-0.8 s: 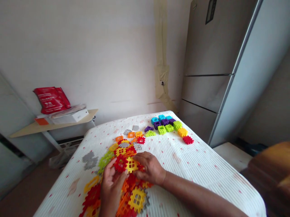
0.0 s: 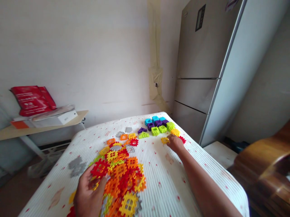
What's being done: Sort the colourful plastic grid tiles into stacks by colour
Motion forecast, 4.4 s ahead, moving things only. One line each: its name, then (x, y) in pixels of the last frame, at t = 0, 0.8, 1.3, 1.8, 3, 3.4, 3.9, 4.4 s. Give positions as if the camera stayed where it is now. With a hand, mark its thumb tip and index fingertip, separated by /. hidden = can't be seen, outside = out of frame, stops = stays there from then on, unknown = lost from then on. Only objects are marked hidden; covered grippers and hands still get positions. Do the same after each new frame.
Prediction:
red window-grid tile: (100, 168) (99, 169) (108, 167) (108, 176) stops
yellow window-grid tile: (112, 156) (112, 156) (112, 156) (112, 156) (107, 157) (116, 167) (122, 170) (153, 138)
left hand: (106, 174)/(93, 166) (105, 174)/(92, 165) (106, 175)/(97, 163) (102, 184)/(104, 164) (105, 165)/(106, 155) (117, 171)/(113, 167) (120, 169)/(117, 170) (117, 167)/(113, 163)
right hand: (169, 142)/(167, 140) (156, 146)/(162, 143) (159, 145)/(163, 142) (152, 148)/(154, 148) (150, 151)/(150, 153) (143, 155)/(141, 155) (124, 180)/(125, 164) (153, 144)/(154, 140)

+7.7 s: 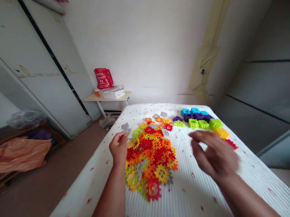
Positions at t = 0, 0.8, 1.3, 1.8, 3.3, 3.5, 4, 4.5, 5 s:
yellow window-grid tile: (167, 121) (167, 121) hidden hidden (194, 143) (195, 141) (208, 131) (207, 132) (210, 133)
left hand: (126, 134)/(126, 132) (131, 130)/(130, 127) (130, 131)/(130, 129) (129, 131)/(129, 130) (121, 136)/(120, 134) (121, 137)/(120, 134) (121, 137)/(120, 134) (121, 136)/(120, 134) (124, 135)/(124, 135)
right hand: (189, 143)/(186, 133) (156, 131)/(157, 128) (165, 120)/(166, 119) (166, 121)/(167, 118) (193, 147)/(197, 145) (197, 144)/(199, 140) (207, 135)/(210, 134) (208, 135)/(210, 134) (195, 137)/(196, 138)

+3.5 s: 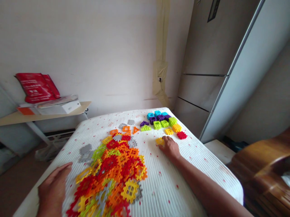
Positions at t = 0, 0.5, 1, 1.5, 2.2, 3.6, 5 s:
yellow window-grid tile: (159, 142) (168, 130) (168, 131) (169, 132) (169, 132) (169, 132) hidden
yellow window-grid tile: (107, 140) (107, 140) (107, 140) (107, 140) (108, 138) (121, 156) (168, 130)
left hand: (72, 166)/(70, 163) (72, 167)/(70, 163) (72, 166)/(70, 163) (76, 164)/(78, 162) (107, 142)/(108, 137) (117, 158)/(116, 154) (127, 162)/(122, 155)
right hand: (161, 144)/(163, 139) (168, 133)/(170, 131) (169, 133)/(170, 132) (159, 138)/(161, 139) (151, 144)/(153, 148) (150, 145)/(149, 145) (170, 133)/(167, 125)

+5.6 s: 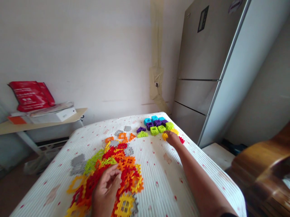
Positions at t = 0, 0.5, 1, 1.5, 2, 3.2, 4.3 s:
yellow open-frame tile: (107, 146) (107, 146) (107, 146) (105, 149) (106, 148) (124, 160) (155, 143)
left hand: (121, 174)/(116, 167) (121, 174)/(117, 167) (120, 174)/(118, 167) (101, 150)/(103, 149) (103, 146)/(103, 149) (121, 164)/(118, 166) (121, 164)/(121, 163)

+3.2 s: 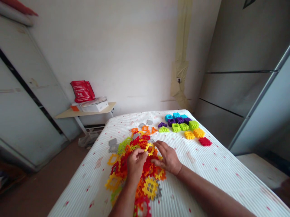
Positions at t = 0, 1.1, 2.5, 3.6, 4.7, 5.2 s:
yellow open-frame tile: (150, 149) (176, 139) (178, 135) stops
left hand: (147, 151)/(145, 153) (148, 151)/(147, 151) (146, 151)/(145, 150) (105, 150)/(104, 147) unknown
right hand: (153, 159)/(154, 144) (181, 143)/(177, 134) (171, 144)/(174, 140) (167, 146)/(167, 150) stops

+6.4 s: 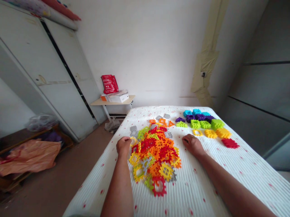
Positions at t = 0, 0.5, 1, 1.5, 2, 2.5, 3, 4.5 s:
yellow open-frame tile: (133, 142) (134, 134) (160, 142) (167, 146) (181, 137) (196, 131) stops
left hand: (131, 140)/(131, 139) (133, 133)/(131, 133) (154, 143)/(156, 143) (159, 146)/(163, 148) (154, 141)/(156, 139) (144, 137)/(145, 136) (145, 137)/(145, 136) (162, 124)/(161, 122)
right hand: (185, 140)/(182, 142) (185, 140)/(182, 142) (177, 140)/(174, 141) (168, 151)/(167, 143) (181, 141)/(182, 133) (196, 133)/(199, 132) (196, 134)/(199, 134) (182, 137)/(182, 139)

